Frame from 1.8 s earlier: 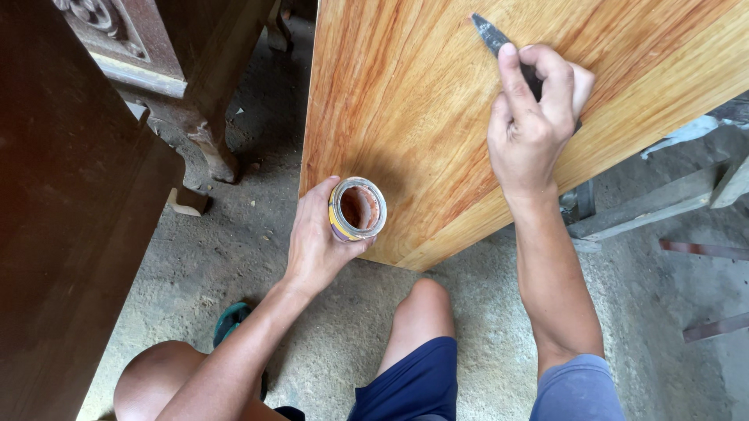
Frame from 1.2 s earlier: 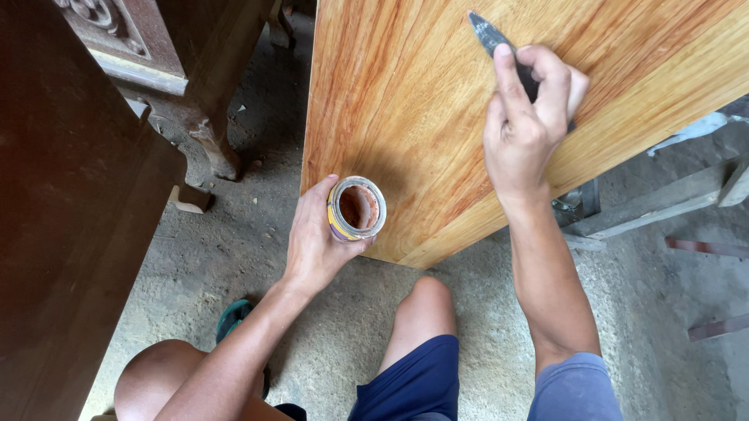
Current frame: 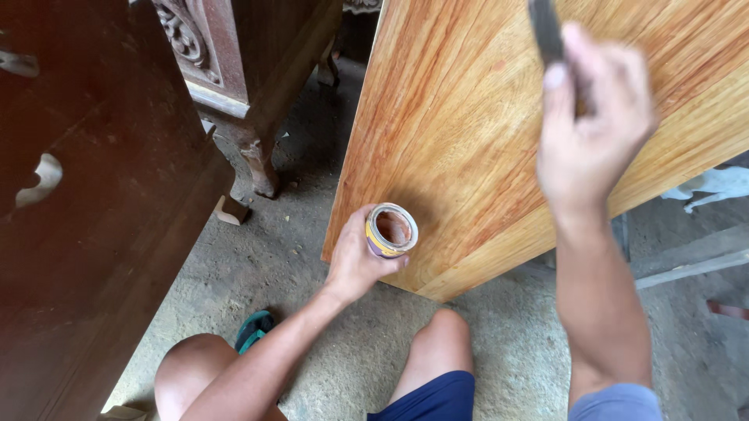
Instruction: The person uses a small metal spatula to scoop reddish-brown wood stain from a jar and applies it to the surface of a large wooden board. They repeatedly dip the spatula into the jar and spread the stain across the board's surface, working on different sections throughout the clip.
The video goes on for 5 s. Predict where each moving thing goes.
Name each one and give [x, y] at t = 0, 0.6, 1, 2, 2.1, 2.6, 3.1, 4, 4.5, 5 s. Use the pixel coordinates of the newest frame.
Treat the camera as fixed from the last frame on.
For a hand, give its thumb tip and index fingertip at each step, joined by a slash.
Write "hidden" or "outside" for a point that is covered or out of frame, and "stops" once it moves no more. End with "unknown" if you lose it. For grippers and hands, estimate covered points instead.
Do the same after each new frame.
open yellow can of wood stain: [390, 232] [382, 227] [376, 223] [360, 254] [347, 246] [285, 229] [315, 245] [352, 283] [366, 314] [360, 290]
small pointed metal spatula: [555, 53] hidden hidden [465, 347] [467, 356] [462, 366] [463, 339] [433, 318] [397, 319] [448, 321]
left hand: [405, 260]/[373, 204] [397, 258]/[364, 201] [393, 251]/[358, 196] [371, 276]/[355, 234] [349, 268]/[344, 229] [318, 262]/[282, 218] [327, 277]/[302, 223] [347, 314]/[347, 251] [350, 341]/[369, 283] [354, 321]/[356, 260]
right hand: [555, 74]/[560, 51] outside [449, 74]/[433, 73] [466, 365]/[470, 349] [469, 371]/[475, 354] [467, 381]/[471, 363] [465, 352]/[472, 335] [441, 331]/[444, 316] [396, 332]/[388, 310] [449, 328]/[455, 311]

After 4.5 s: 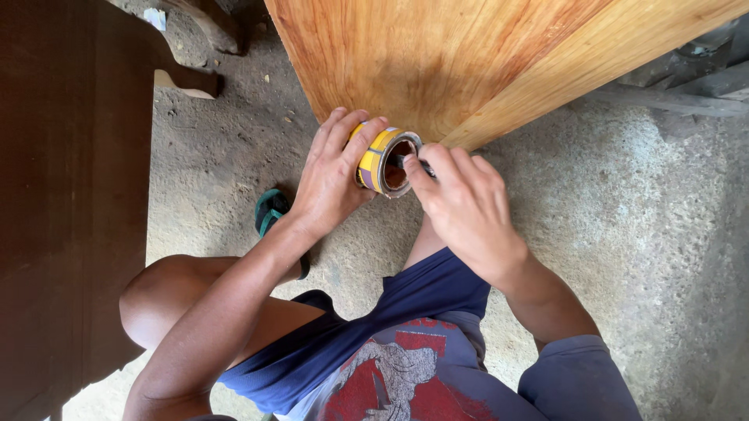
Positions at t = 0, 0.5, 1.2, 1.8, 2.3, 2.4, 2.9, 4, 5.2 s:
open yellow can of wood stain: [384, 160] [370, 131] [352, 88] [358, 105] [359, 103] [358, 102] [356, 102] [234, 103] [278, 109]
small pointed metal spatula: [424, 167] [495, 158] [553, 75] [557, 41] [558, 41] [563, 36] [536, 49] [463, 29] [392, 46]
left hand: [371, 191]/[381, 120] [371, 170]/[354, 91] [392, 128]/[326, 52] [395, 144]/[329, 74] [395, 145]/[329, 73] [395, 146]/[329, 72] [393, 145]/[328, 77] [269, 81]/[217, 87] [298, 93]/[278, 98]
right hand: [424, 183]/[409, 158] [497, 166]/[506, 144] [571, 96]/[561, 73] [554, 54]/[542, 35] [554, 54]/[537, 30] [551, 51]/[534, 30] [541, 56]/[522, 40] [494, 40]/[466, 20] [389, 56]/[373, 48]

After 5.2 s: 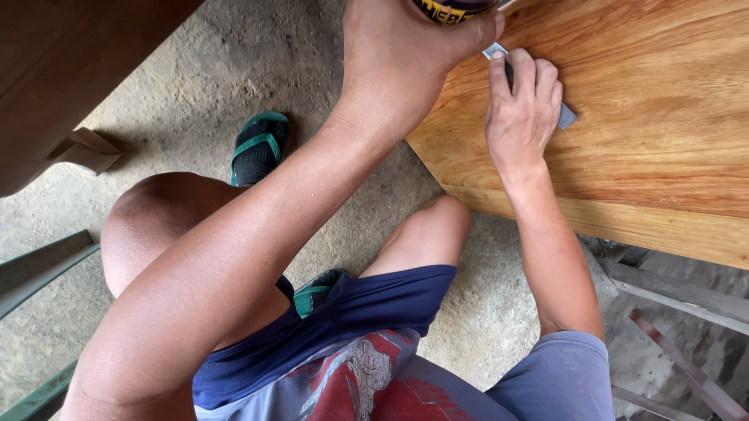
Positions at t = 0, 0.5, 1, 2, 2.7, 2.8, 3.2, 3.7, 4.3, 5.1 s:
open yellow can of wood stain: [454, 8] [455, 16] [454, 26] [451, 42] [462, 46] [459, 58] [521, 64] [624, 73] [593, 90] [548, 116]
small pointed metal spatula: [515, 72] [504, 76] [491, 81] [482, 99] [467, 109] [470, 112] [436, 129] [394, 150] [396, 121] [491, 235]
left hand: [498, 22]/outside [499, 26]/[472, 11] [496, 34]/[469, 22] [487, 46]/[461, 43] [497, 56]/[471, 52] [493, 61]/[473, 66] [506, 45]/[470, 19] [596, 151]/[653, 20] [552, 147]/[630, 41] [525, 179]/[559, 85]
right hand: [503, 76]/[502, 56] [496, 76]/[493, 53] [488, 76]/[481, 49] [476, 90]/[470, 75] [448, 98]/[457, 92] [447, 102]/[455, 96] [456, 105]/[457, 97] [394, 161]/[408, 142] [395, 114]/[413, 95] [484, 235]/[498, 226]

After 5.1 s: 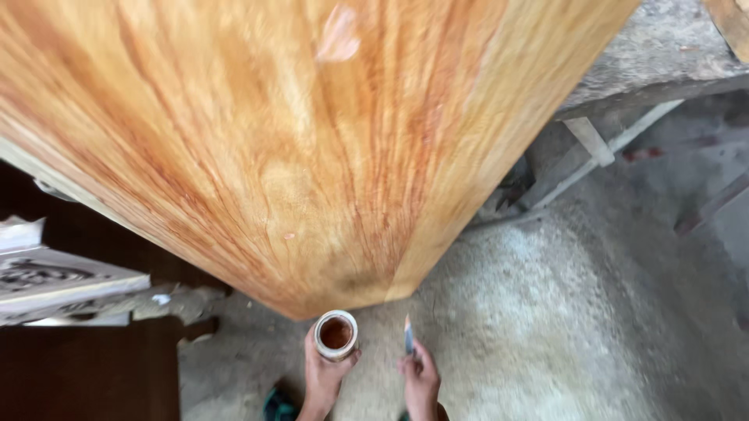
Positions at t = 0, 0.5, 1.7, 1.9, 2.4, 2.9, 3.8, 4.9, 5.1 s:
open yellow can of wood stain: [336, 336] outside outside outside outside outside outside outside [309, 398]
small pointed metal spatula: [410, 343] [451, 233] [501, 198] [507, 192] [480, 221] [479, 227] [461, 208] [409, 333] [489, 409]
left hand: [358, 355]/[327, 324] outside outside/[297, 411] outside/[296, 412] outside/[300, 415] outside/[292, 416] outside/[295, 412] outside/[294, 400] outside/[294, 367]
right hand: [404, 351]/[410, 332] [452, 248]/[457, 230] [491, 213]/[517, 194] [501, 210]/[527, 192] [463, 237]/[490, 220] [450, 240]/[478, 228] [454, 225]/[480, 210] [422, 348]/[423, 322] [484, 406]/[483, 375]

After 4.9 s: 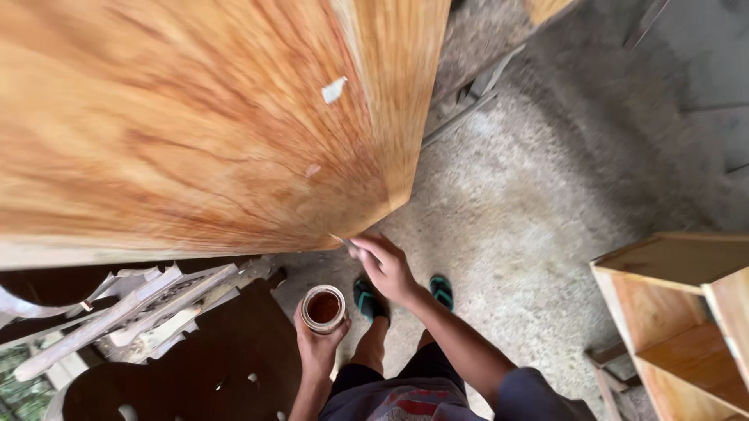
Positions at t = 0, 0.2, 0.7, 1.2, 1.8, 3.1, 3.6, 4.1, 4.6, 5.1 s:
open yellow can of wood stain: [323, 310] [316, 290] [303, 273] [313, 288] [296, 277] [310, 239] [316, 237] [316, 240] [313, 252] [315, 255]
small pointed metal spatula: [351, 244] [409, 267] [395, 124] [368, 32] [348, 8] outside outside outside outside [376, 15]
left hand: [351, 319]/[313, 293] [344, 305]/[303, 279] [335, 283]/[284, 263] [345, 285]/[293, 285] [329, 273]/[276, 273] [343, 249]/[285, 230] [347, 250]/[292, 228] [345, 253]/[290, 230] [344, 264]/[287, 245] [345, 264]/[289, 246]
right hand: [362, 249]/[356, 237] [407, 266]/[402, 251] [414, 132]/[401, 118] [366, 41]/[339, 34] [345, 21]/[311, 11] outside outside outside outside [354, 25]/[325, 29]

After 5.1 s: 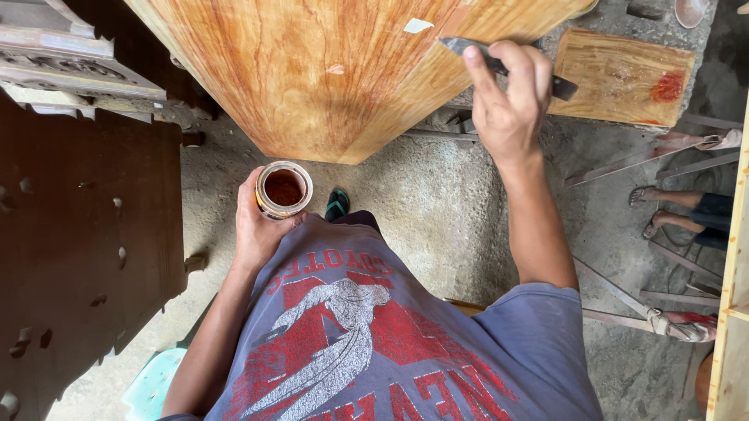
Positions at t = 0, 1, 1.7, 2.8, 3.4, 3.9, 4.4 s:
small pointed metal spatula: [503, 67] [500, 62] [504, 68] [472, 77] [510, 73] [486, 69] [358, 197]
right hand: [477, 52]/[467, 43] [478, 57]/[464, 43] [490, 69]/[476, 48] [454, 72]/[444, 65] [484, 70]/[473, 53] [467, 67]/[451, 51] [370, 207]/[341, 199]

